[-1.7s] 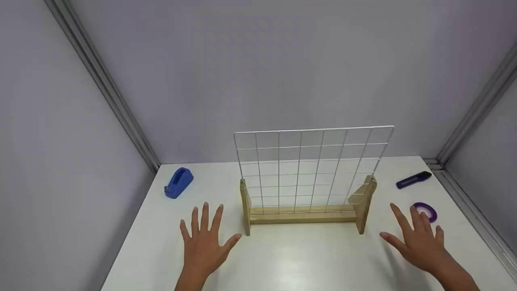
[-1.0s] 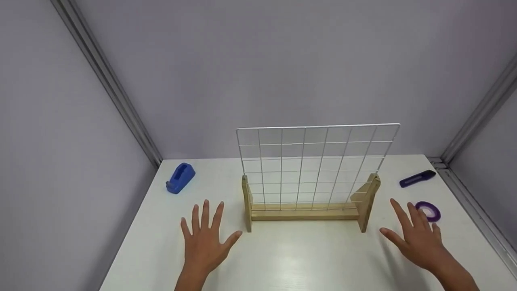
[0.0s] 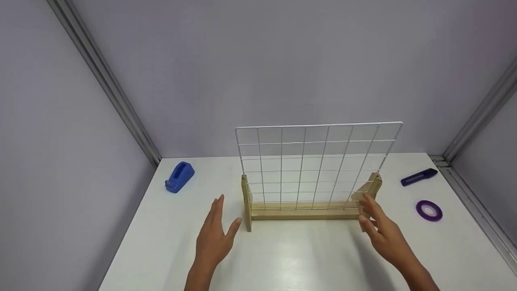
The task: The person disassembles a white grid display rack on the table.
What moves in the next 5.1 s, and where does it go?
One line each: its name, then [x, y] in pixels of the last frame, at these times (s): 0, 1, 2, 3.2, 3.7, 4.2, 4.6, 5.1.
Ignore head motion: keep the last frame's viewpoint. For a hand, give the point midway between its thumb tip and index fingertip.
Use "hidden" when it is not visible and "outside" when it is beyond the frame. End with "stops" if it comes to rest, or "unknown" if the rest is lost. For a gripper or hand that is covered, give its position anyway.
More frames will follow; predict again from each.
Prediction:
left hand: [233, 205] [245, 191] [245, 185] [246, 187] stops
right hand: [360, 202] [326, 188] [312, 185] [308, 183] stops

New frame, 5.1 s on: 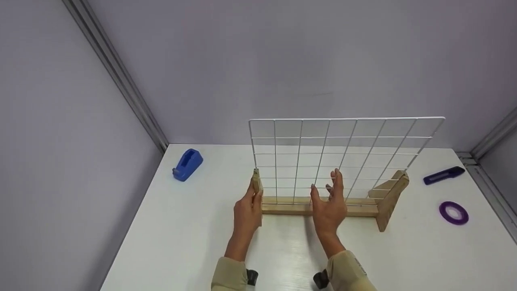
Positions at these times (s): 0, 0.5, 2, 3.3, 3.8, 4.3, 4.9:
white wire grid panel: [332, 166] [333, 166] [333, 158] [332, 149] [335, 144] [335, 139] [340, 132]
right hand: [324, 177] [325, 177] [327, 170] [330, 161] [330, 157] [330, 155] [331, 149]

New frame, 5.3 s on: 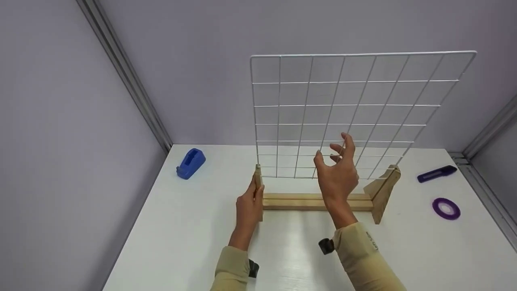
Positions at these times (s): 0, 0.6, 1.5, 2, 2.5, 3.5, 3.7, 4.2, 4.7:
white wire grid panel: [339, 124] [338, 114] [340, 106] [345, 100] [350, 102] [346, 118] [346, 118] [344, 116] [351, 116]
right hand: [330, 142] [330, 133] [333, 127] [339, 122] [345, 124] [343, 136] [344, 136] [345, 135] [351, 133]

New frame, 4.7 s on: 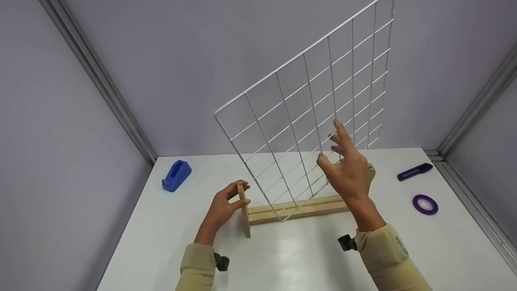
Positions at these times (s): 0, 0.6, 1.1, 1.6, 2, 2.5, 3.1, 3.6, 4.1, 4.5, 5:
white wire grid panel: [326, 121] [338, 126] [344, 134] [347, 142] [344, 154] [342, 164] [340, 173] [339, 181] [339, 188] [338, 193] [337, 199]
wooden rack stand: [304, 209] [298, 204] [293, 200] [291, 199] [289, 198] [286, 197] [282, 196] [280, 195] [281, 193] [278, 192] [276, 192]
left hand: [249, 190] [245, 193] [242, 194] [240, 195] [237, 196] [234, 198] [232, 200] [231, 201] stops
right hand: [328, 137] [338, 142] [347, 148] [351, 157] [352, 166] [352, 175] [351, 183] [350, 189] [349, 195] [349, 198] [349, 203]

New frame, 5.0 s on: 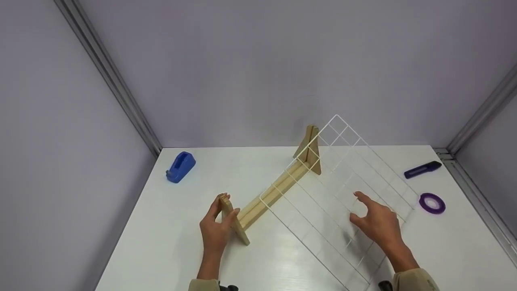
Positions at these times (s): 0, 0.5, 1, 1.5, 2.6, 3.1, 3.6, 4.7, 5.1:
white wire grid panel: [341, 197] [339, 203] [338, 208] [336, 213] [336, 218] [337, 218] [338, 220] [336, 223] [334, 224]
wooden rack stand: [279, 188] [276, 188] [273, 188] [271, 187] [270, 188] stops
left hand: [232, 199] [231, 201] [230, 203] [229, 206] [238, 209] stops
right hand: [353, 201] [351, 205] [350, 208] [347, 213] [348, 215] [349, 216] [349, 218] [348, 228] [345, 229]

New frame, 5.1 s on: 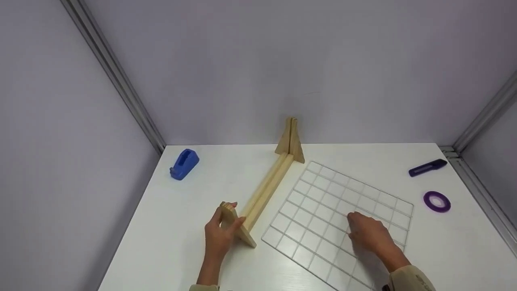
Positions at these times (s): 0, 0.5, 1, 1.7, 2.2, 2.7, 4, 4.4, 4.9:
wooden rack stand: [270, 185] [269, 186] [269, 186] [269, 187] [268, 188] [268, 189] [263, 192] stops
left hand: [242, 208] [241, 212] [236, 215] [237, 216] [238, 219] [239, 222] [243, 232] [247, 232] [249, 226]
right hand: [348, 226] [345, 218] [344, 224] [339, 229] [339, 229] [339, 229] [341, 221] [342, 219] [344, 215]

